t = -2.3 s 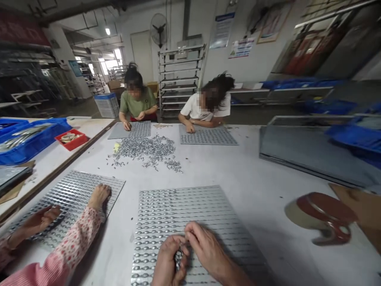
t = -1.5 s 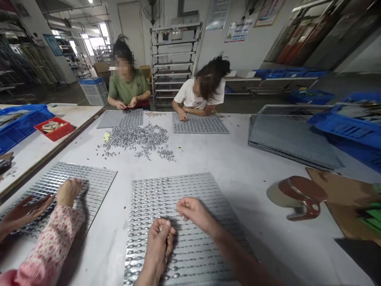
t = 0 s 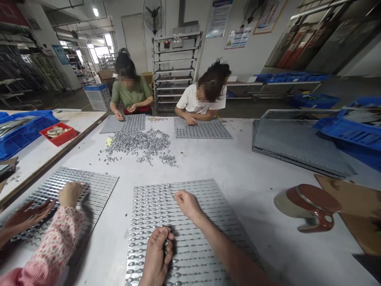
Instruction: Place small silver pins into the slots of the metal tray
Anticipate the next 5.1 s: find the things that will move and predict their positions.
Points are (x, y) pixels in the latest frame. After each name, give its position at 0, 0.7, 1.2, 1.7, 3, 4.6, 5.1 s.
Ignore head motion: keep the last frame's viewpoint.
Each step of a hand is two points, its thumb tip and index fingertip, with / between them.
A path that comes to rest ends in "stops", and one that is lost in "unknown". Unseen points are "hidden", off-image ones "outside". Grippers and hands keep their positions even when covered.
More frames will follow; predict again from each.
handful of small silver pins: (167, 241) (171, 248) (170, 249) (171, 252) hidden hidden hidden
left hand: (169, 228)/(168, 234) (173, 231)/(173, 238) (172, 231)/(172, 239) (173, 233)/(173, 241) (165, 234)/(166, 242) unknown
right hand: (175, 196)/(176, 200) (175, 214)/(176, 218) (173, 198)/(171, 202) (173, 198)/(173, 200) (163, 239)/(167, 236) (181, 264)/(183, 257) outside/(325, 274)

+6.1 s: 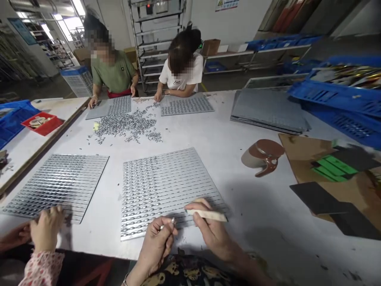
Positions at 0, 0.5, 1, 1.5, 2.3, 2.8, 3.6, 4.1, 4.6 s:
white utility knife: (207, 214) (195, 215) (194, 218) (195, 217) (197, 217) (197, 218) (199, 220) (197, 221) (195, 220)
right hand: (193, 211)/(185, 211) (182, 218)/(179, 221) (181, 221)/(176, 224) (183, 221)/(176, 222) (184, 219)/(177, 221) (183, 221)/(175, 221) (185, 219)/(178, 220) (183, 220)/(176, 220) (181, 221)/(175, 221)

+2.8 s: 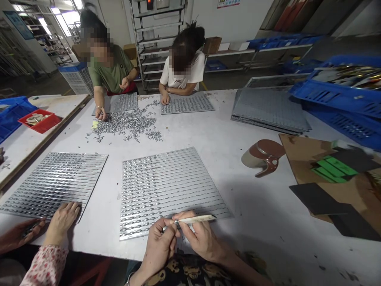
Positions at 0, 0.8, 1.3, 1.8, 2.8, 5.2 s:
white utility knife: (197, 218) (200, 220) (197, 222) (195, 221) (197, 220) (263, 211)
black sandpaper sheet: (315, 199) (315, 199) (315, 199) (315, 199) (315, 199) (281, 194)
small silver pin: (176, 222) (177, 223) (175, 223) (175, 221) (176, 221) (178, 213)
left hand: (176, 220)/(176, 235) (177, 220)/(176, 234) (175, 221)/(175, 234) (174, 220)/(175, 232) (176, 218)/(176, 233) (179, 209)/(178, 219)
right hand: (183, 221)/(175, 221) (185, 219)/(178, 220) (183, 220)/(176, 221) (181, 221)/(175, 221) (183, 221)/(177, 223) (271, 194)/(277, 183)

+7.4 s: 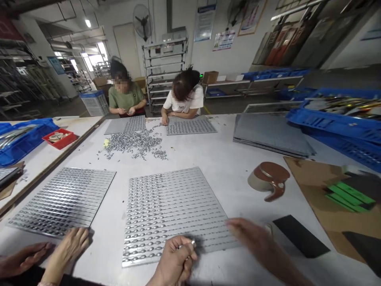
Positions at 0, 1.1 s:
small silver pin: (193, 242) (166, 183)
left hand: (195, 241)/(190, 250) (108, 228)/(99, 242)

